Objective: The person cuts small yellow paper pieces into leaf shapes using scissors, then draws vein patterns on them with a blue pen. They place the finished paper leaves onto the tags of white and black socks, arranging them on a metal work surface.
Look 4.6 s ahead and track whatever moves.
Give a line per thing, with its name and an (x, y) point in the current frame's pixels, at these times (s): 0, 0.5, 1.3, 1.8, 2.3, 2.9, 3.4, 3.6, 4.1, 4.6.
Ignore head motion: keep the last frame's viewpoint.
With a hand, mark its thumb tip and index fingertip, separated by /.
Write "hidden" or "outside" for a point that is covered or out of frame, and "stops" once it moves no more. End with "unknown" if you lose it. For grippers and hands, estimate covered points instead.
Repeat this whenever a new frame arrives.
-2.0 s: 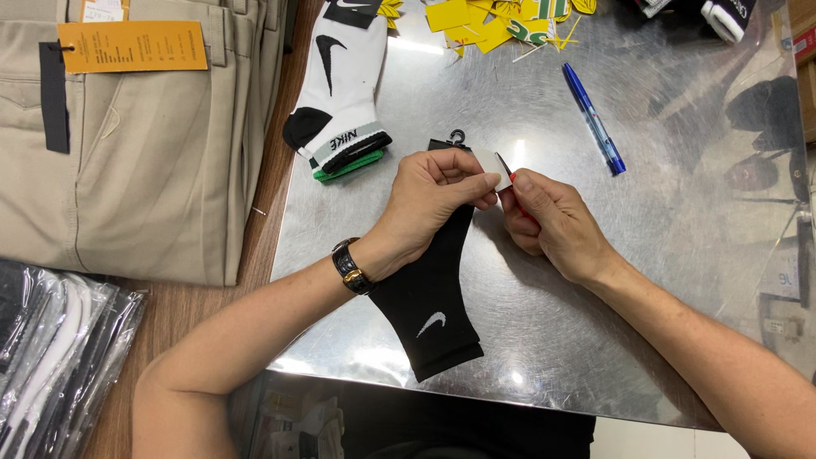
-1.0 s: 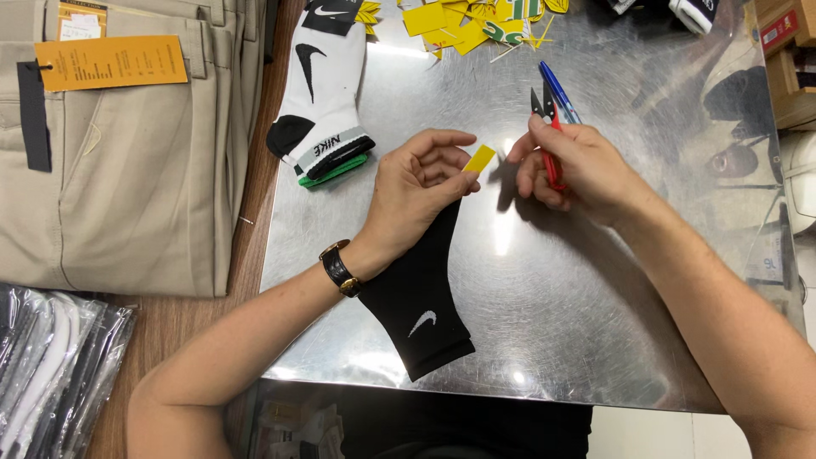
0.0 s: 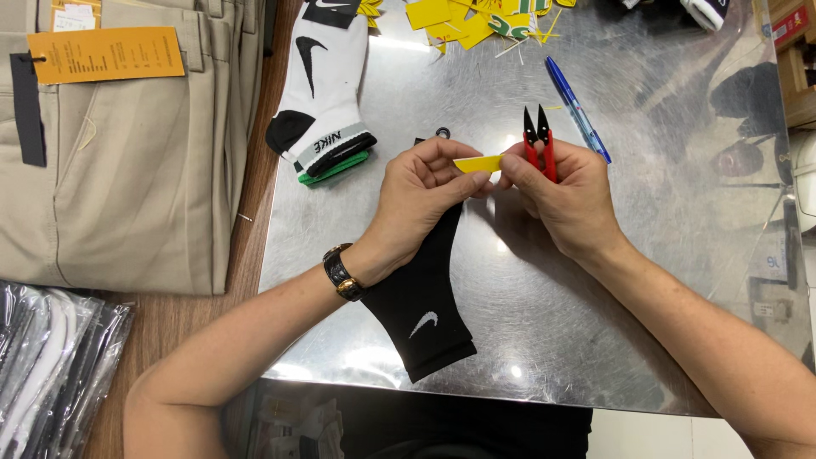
small folded yellow paper piece: (478, 164) (466, 152) (467, 154) (468, 153) (469, 154) (472, 166) (473, 168) (473, 171) (473, 184) (439, 152)
red thread snips: (541, 153) (512, 192) (500, 175) (499, 173) (499, 172) (500, 174) (501, 175) (501, 177) (500, 182) (553, 147)
left hand: (477, 177)/(483, 159) (462, 158)/(466, 157) (466, 159)/(471, 158) (465, 160)/(473, 158) (466, 159)/(471, 157) (471, 170)/(478, 166) (471, 173)/(476, 169) (473, 176)/(477, 172) (474, 186)/(477, 186) (446, 154)/(444, 156)
right hand: (511, 162)/(502, 166) (514, 167)/(490, 196) (509, 173)/(495, 203) (509, 175)/(495, 203) (511, 174)/(501, 205) (512, 176)/(503, 208) (510, 179)/(510, 210) (511, 180)/(508, 209) (506, 190)/(503, 217) (552, 125)/(533, 156)

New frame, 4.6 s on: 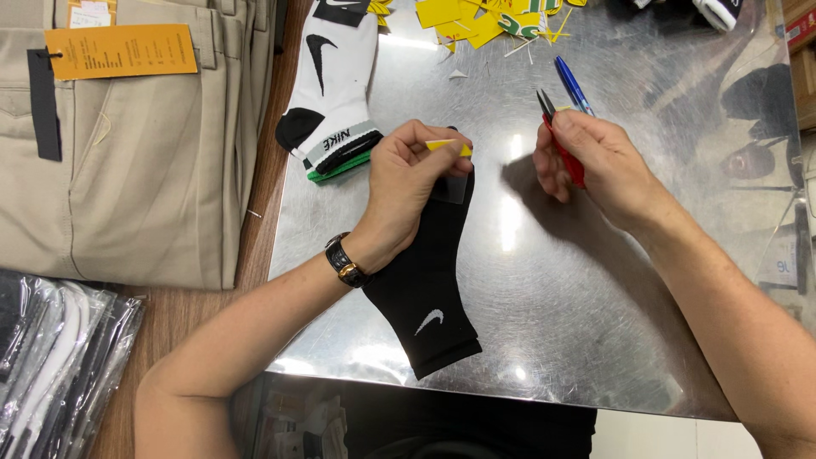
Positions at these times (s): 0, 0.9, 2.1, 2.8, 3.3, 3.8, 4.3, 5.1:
small folded yellow paper piece: (450, 148) (487, 191) (514, 217) stops
red thread snips: (562, 143) (527, 140) (606, 105) stops
blue ballpoint pen: (579, 99) (579, 99) (570, 113) (604, 127) (586, 157) (573, 171) stops
left hand: (457, 149)/(454, 152) (489, 192)/(479, 185) (492, 253)/(502, 227) (500, 287)/(513, 226) (497, 286)/(506, 228) stops
right hand: (561, 120)/(542, 151) (496, 170)/(504, 159) (568, 139)/(592, 127) (603, 158)/(612, 155) (548, 209)/(554, 204) (538, 220)/(549, 217) (536, 228)/(549, 222) (545, 214)/(556, 210)

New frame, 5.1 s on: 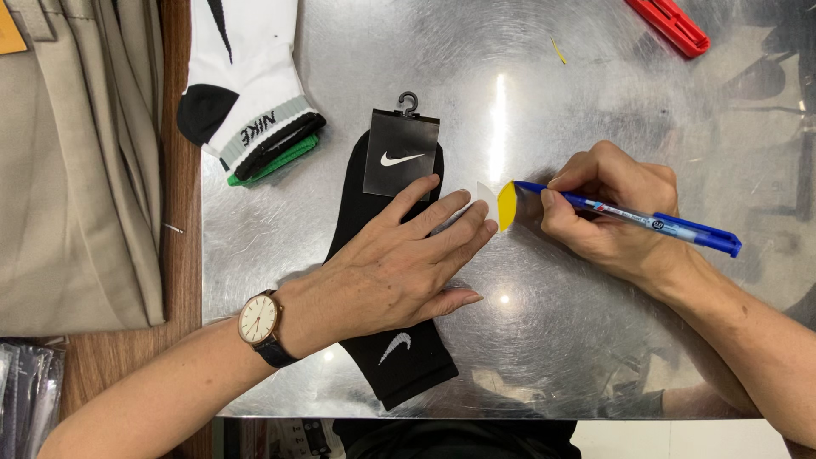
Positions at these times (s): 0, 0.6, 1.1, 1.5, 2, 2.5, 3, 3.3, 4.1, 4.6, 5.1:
blue ballpoint pen: (629, 215) (639, 204) (636, 204) (638, 210) (639, 218) (638, 225) (633, 232) (627, 235) (624, 214) (622, 221) (640, 206)
right hand: (547, 193)/(564, 189) (555, 187)/(568, 186) (551, 190)/(564, 188) (551, 199)/(565, 198) (549, 209)/(566, 209) (547, 220)/(565, 218) (541, 227)/(561, 226) (535, 233)/(555, 232) (538, 208)/(553, 205) (536, 218)/(552, 215) (549, 207)/(564, 202)

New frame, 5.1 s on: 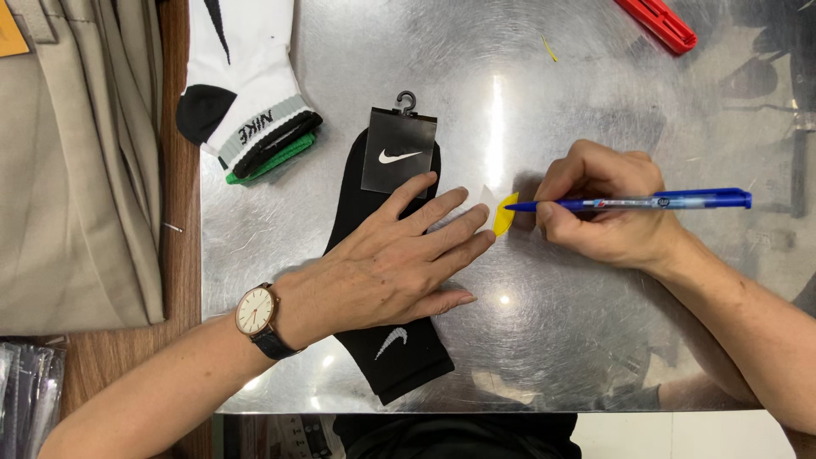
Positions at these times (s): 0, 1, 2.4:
blue ballpoint pen: (630, 203) (618, 199) (608, 201)
right hand: (541, 205)/(556, 200) (533, 202)/(547, 198) (529, 195)/(543, 190)

